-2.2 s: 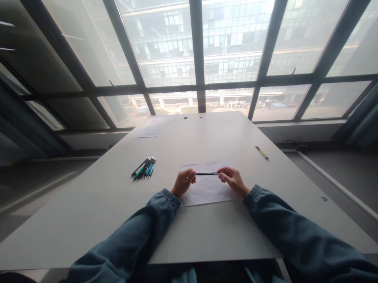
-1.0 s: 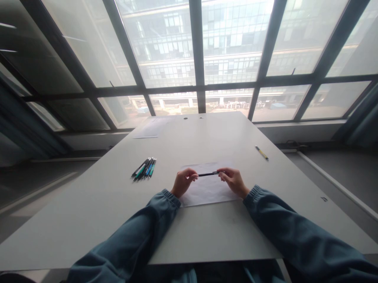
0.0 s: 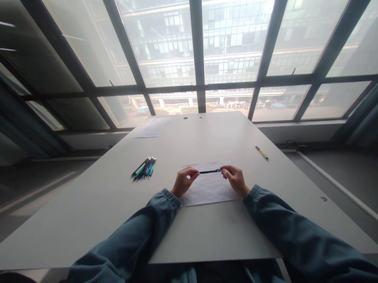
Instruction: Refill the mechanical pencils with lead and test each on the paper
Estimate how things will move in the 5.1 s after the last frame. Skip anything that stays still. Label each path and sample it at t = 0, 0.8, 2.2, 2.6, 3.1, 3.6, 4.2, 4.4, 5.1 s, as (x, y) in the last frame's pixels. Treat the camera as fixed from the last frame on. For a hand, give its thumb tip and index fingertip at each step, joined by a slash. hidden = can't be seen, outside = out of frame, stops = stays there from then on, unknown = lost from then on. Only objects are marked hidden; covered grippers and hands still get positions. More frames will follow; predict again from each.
black mechanical pencil barrel: (211, 171) (213, 171) (222, 164) (218, 166) (214, 170) stops
thin lead refill tube: hidden hidden (200, 167) (205, 174) (207, 180) (208, 180) (209, 177) (209, 176) (212, 178)
left hand: (200, 174)/(199, 174) (201, 176)/(201, 174) (194, 170)/(195, 171) (200, 175)/(200, 176) (203, 179)/(203, 181) (203, 179)/(203, 181) (203, 178)/(203, 177) (202, 177)/(203, 176) (198, 174)/(200, 176)
right hand: (223, 170)/(220, 169) (224, 168)/(221, 168) (234, 163)/(231, 162) (228, 166)/(226, 164) (223, 170)/(222, 168) (226, 171)/(223, 167) (217, 177)/(217, 180) (218, 176)/(217, 179) (222, 176)/(221, 180)

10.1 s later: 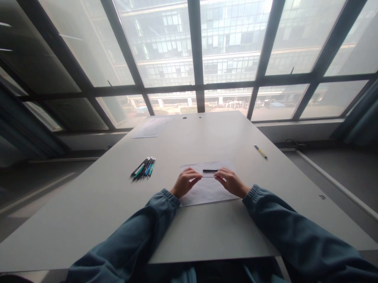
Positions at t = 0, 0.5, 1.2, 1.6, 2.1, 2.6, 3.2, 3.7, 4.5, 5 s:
small pencil tip cone: (193, 176) (193, 176) (193, 176) (193, 175) (193, 174) (194, 168) (198, 175) (199, 176) hidden hidden
left hand: (201, 178)/(204, 178) (203, 181)/(207, 178) (194, 171)/(197, 166) (195, 178)/(196, 175) (192, 175)/(197, 173) (193, 170)/(196, 170) (201, 177)/(198, 175) (203, 179)/(201, 174) (203, 180)/(203, 177) (204, 181)/(204, 180)

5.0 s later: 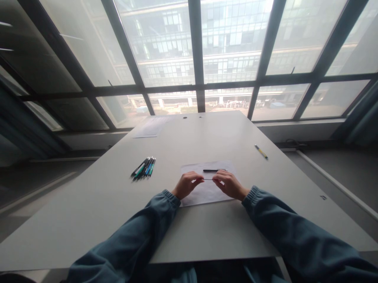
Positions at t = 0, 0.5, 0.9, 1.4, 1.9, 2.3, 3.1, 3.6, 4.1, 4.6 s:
thin lead refill tube: (208, 179) (207, 175) (203, 173) (198, 167) (198, 168) (198, 168) (202, 173) hidden hidden hidden
left hand: (204, 181)/(204, 180) (201, 177)/(202, 178) (199, 174)/(199, 176) (194, 169)/(194, 171) (194, 170)/(195, 172) (194, 170)/(195, 172) (198, 174)/(198, 175) (200, 177)/(201, 177) (201, 177)/(202, 176) (200, 175)/(201, 170)
right hand: (214, 180)/(214, 183) (220, 171)/(215, 167) (219, 176)/(217, 174) (222, 170)/(220, 171) (224, 170)/(221, 171) (224, 170)/(221, 171) (221, 172)/(219, 173) (217, 176)/(214, 176) stops

